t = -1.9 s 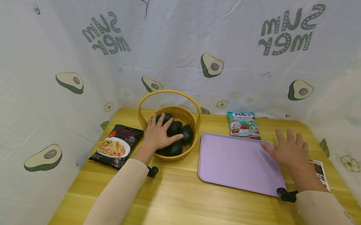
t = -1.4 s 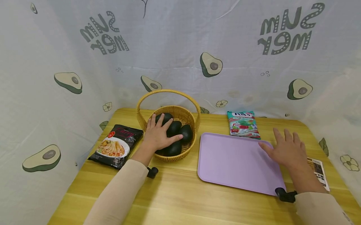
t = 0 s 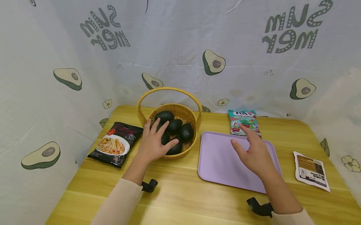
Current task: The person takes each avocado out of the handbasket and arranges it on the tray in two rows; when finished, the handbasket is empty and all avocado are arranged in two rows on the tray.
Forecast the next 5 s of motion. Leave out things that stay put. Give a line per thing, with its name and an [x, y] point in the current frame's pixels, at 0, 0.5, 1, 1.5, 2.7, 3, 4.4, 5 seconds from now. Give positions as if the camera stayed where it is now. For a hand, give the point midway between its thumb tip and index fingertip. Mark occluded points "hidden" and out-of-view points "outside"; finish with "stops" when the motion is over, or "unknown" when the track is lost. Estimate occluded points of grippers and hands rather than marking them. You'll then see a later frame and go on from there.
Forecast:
dark green avocado: [165, 139] [165, 139] [165, 139] [165, 139] [160, 141] [160, 142] [159, 140] [160, 131]
left hand: [178, 131] [170, 134] [160, 132] [157, 129] [156, 131] stops
right hand: [243, 133] [231, 137] [212, 140] [192, 137] [165, 139] [165, 142] [163, 140] [167, 131]

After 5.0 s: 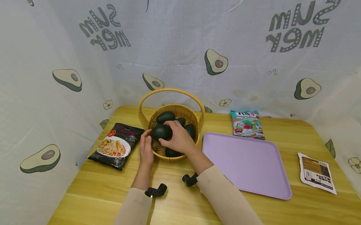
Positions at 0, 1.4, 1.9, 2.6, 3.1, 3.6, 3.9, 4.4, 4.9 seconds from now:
dark green avocado: [162, 133] [181, 129] [195, 128] [215, 121] [217, 127] [213, 135] [212, 137] stops
right hand: [168, 133] [188, 130] [204, 129] [224, 122] [227, 122] [223, 127] [221, 129] [219, 133] [219, 133]

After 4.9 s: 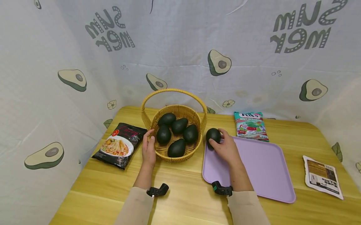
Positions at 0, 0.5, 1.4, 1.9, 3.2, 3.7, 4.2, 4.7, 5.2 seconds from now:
right hand: [222, 135] [224, 134] [225, 135] [225, 135] [224, 135] [224, 136] [224, 135] [227, 129] [203, 134]

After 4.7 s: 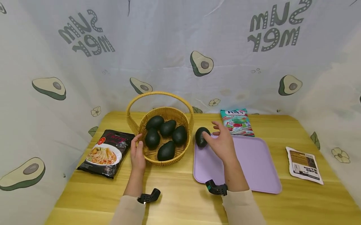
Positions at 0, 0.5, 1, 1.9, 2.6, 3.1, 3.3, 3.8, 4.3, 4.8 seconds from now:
dark green avocado: [166, 151] [166, 151] [166, 151] [163, 152] [161, 153] [161, 152] [161, 148] [165, 146] [179, 147] [199, 149]
right hand: [214, 128] [190, 136] [172, 146] [168, 153] [166, 155] [165, 153] [165, 149] [171, 147] [185, 149] [204, 150]

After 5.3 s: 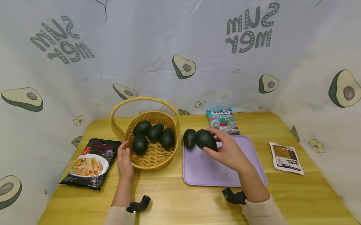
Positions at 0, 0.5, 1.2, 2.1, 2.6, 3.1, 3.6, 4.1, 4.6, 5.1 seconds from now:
dark green avocado: [206, 141] [218, 135] [220, 139] [218, 139] stops
right hand: [211, 141] [224, 133] [226, 136] [226, 135] [226, 137] [227, 136] [219, 133] [183, 149] [159, 149] [147, 142]

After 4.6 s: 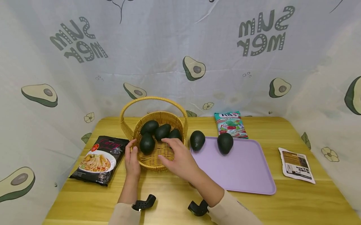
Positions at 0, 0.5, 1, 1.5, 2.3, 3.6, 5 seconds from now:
dark green avocado: [147, 143] [147, 143] [147, 143] [146, 146] [146, 146] [154, 137] [202, 136]
right hand: [166, 149] [154, 142] [151, 140] [148, 144] [149, 144] [157, 137] [209, 136]

